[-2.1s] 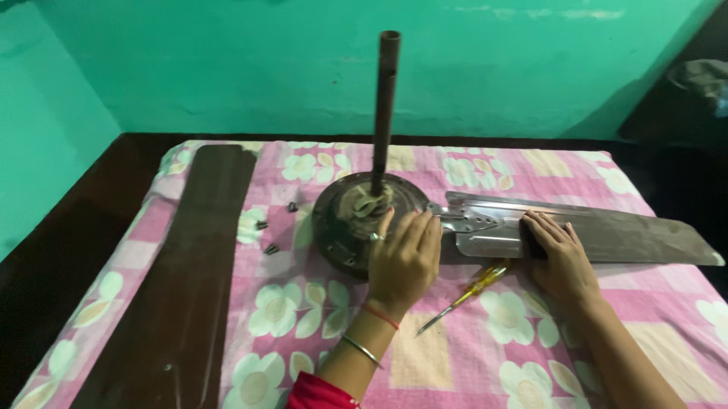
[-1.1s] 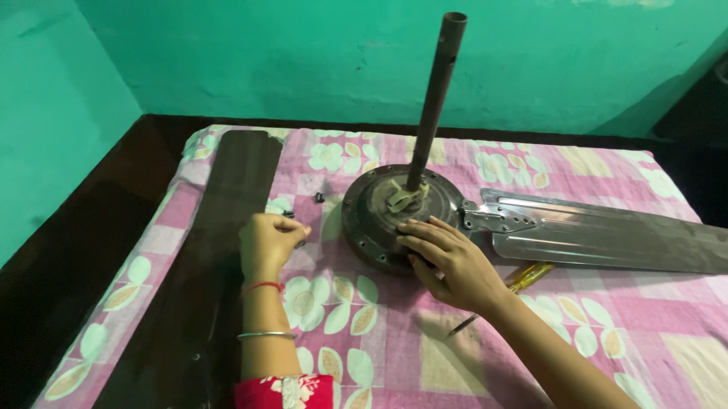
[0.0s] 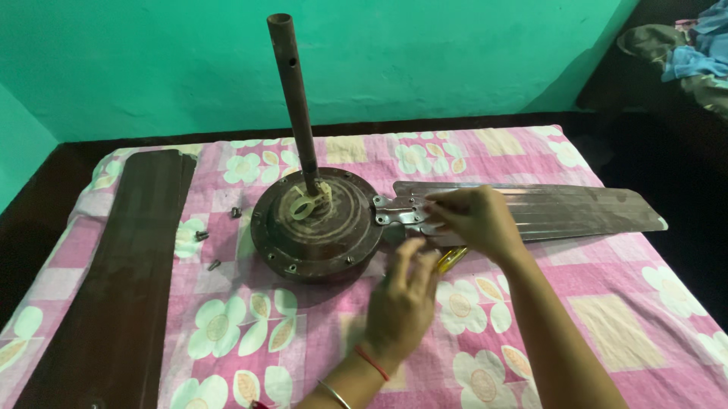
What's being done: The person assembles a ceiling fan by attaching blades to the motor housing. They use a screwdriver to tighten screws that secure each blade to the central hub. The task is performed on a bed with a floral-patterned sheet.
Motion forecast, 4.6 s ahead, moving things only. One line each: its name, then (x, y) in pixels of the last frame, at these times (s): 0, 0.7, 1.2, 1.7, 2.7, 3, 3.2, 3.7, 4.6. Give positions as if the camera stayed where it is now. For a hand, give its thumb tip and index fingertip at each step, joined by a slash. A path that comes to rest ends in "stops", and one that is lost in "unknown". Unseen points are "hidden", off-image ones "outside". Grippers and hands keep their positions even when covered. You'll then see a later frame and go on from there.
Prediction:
yellow-handled screwdriver: (448, 261) (374, 251) (213, 174) (204, 168) (288, 174) (350, 175) (366, 149) (380, 131) (389, 110)
small dark screw: (428, 203) (414, 202) (381, 209) (372, 209) (369, 204) (377, 201) (379, 203) (382, 203) hidden
left hand: (439, 272)/(433, 256) (365, 263)/(374, 241) (241, 190)/(194, 146) (228, 186)/(189, 145) (304, 185)/(280, 153) (360, 185)/(342, 156) (373, 159)/(356, 131) (386, 139)/(366, 85) (400, 117)/(392, 51)
right hand: (434, 210)/(428, 198) (420, 208)/(417, 195) (392, 205)/(390, 195) (391, 208)/(385, 201) (385, 207)/(383, 198) stops

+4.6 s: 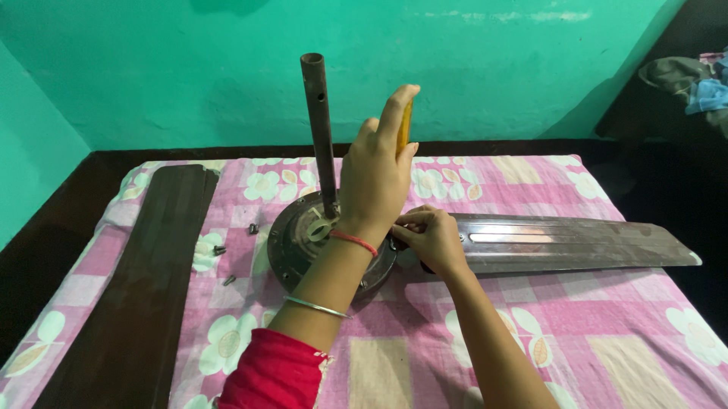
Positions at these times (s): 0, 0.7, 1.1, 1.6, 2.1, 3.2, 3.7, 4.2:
yellow-handled screwdriver: (403, 139) (409, 134) (409, 131) (400, 127) (409, 135) (408, 123) (414, 134) (417, 122)
left hand: (413, 145)/(408, 85) (424, 138)/(419, 84) (426, 133)/(421, 89) (413, 125)/(409, 76) (423, 137)/(418, 89) (420, 125)/(417, 82) (426, 132)/(420, 85) (424, 129)/(425, 76)

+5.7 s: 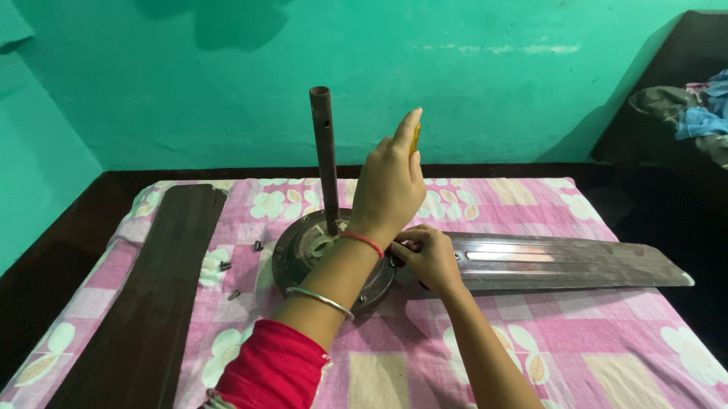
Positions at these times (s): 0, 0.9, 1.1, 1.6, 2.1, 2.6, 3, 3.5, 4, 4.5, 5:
yellow-handled screwdriver: (414, 145) (414, 160) (420, 150) (411, 159) (410, 158) (411, 149) (408, 150) (406, 159) (410, 153) (405, 147) (411, 160)
left hand: (424, 150)/(418, 103) (427, 165)/(426, 116) (425, 158)/(427, 108) (419, 161)/(417, 110) (425, 160)/(422, 120) (418, 155)/(417, 111) (415, 155)/(416, 106) (418, 156)/(412, 111) (422, 159)/(422, 111) (415, 152)/(413, 106) (421, 162)/(416, 116)

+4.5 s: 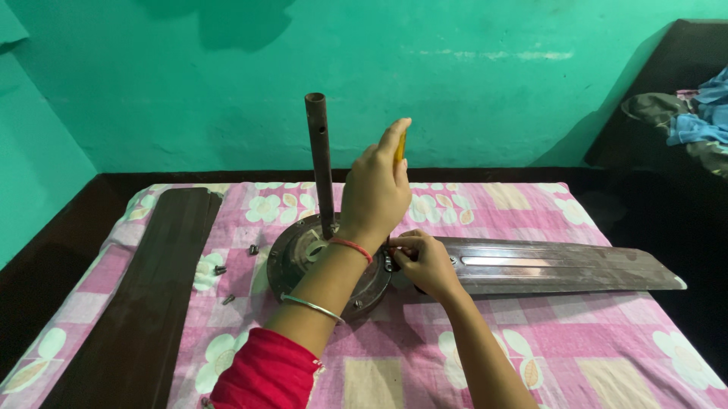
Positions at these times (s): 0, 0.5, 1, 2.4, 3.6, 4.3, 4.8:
brown fan blade with metal bracket: (540, 267) (540, 267) (540, 267) (574, 247) (567, 253) (564, 253) (561, 253)
left hand: (409, 159)/(407, 114) (415, 169)/(410, 124) (410, 169)/(414, 118) (417, 173)/(415, 122) stops
right hand: (394, 253)/(389, 242) (394, 253)/(388, 241) (406, 252)/(400, 247) (484, 274)/(483, 259) (487, 261)/(492, 256) stops

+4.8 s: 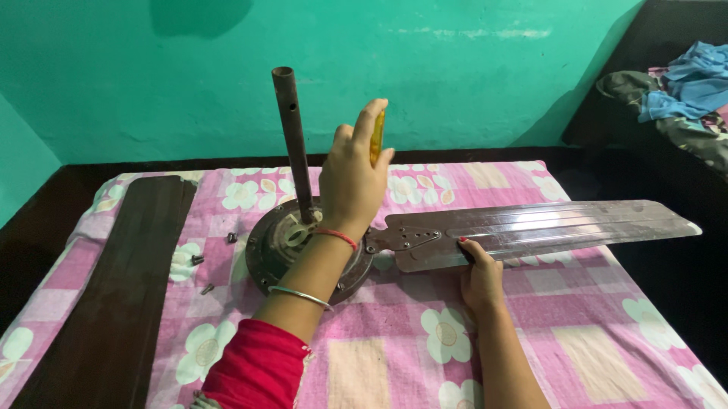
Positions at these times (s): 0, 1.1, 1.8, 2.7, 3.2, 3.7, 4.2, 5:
yellow-handled screwdriver: (375, 148) (382, 147) (385, 143) (353, 171) (342, 300) (345, 335) (318, 336) (318, 336)
brown fan blade with metal bracket: (538, 228) (538, 229) (543, 227) (544, 229) (537, 232) (534, 236) (522, 232) (443, 237)
left hand: (390, 155)/(378, 100) (388, 157)/(389, 101) (390, 156)/(387, 95) (367, 169)/(346, 119) (354, 302)/(323, 268) (328, 347)/(325, 340) (219, 276)/(214, 267) (198, 278)/(194, 264)
right hand: (468, 244)/(469, 238) (468, 241)/(458, 235) (460, 242)/(448, 240) (453, 247)/(446, 245) (454, 239)/(441, 242) (463, 238)/(464, 234) (448, 232)/(527, 242) (238, 289)/(224, 277)

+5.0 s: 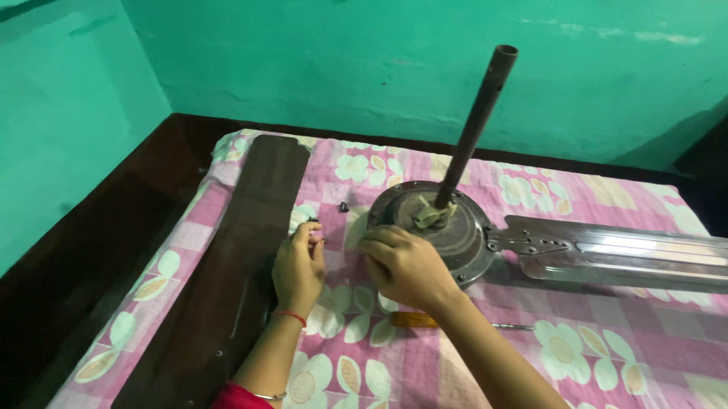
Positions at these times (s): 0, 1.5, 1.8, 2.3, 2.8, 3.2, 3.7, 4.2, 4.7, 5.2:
brown fan blade with metal bracket: (643, 257) (643, 257) (643, 257) (643, 257) (643, 257) (643, 257) (643, 257) (711, 269) (707, 272) (723, 281)
small dark screw: (313, 220) hidden hidden (320, 228) (475, 248) (496, 252) hidden hidden hidden hidden
left hand: (320, 241)/(319, 227) (326, 245)/(304, 214) (349, 255)/(312, 210) (339, 245)/(317, 214) (421, 307)/(401, 310) (433, 335)/(427, 312) (432, 334)/(430, 312) (427, 306)/(433, 276) (425, 301)/(426, 275) (427, 308)/(427, 285)
right hand: (372, 260)/(362, 245) (326, 233)/(319, 228) (332, 235)/(329, 225) (327, 228)/(320, 218) (483, 255)/(481, 245) (509, 257)/(507, 244) (545, 268)/(546, 256) (538, 278)/(520, 250) (538, 282)/(517, 250) (532, 296)/(520, 272)

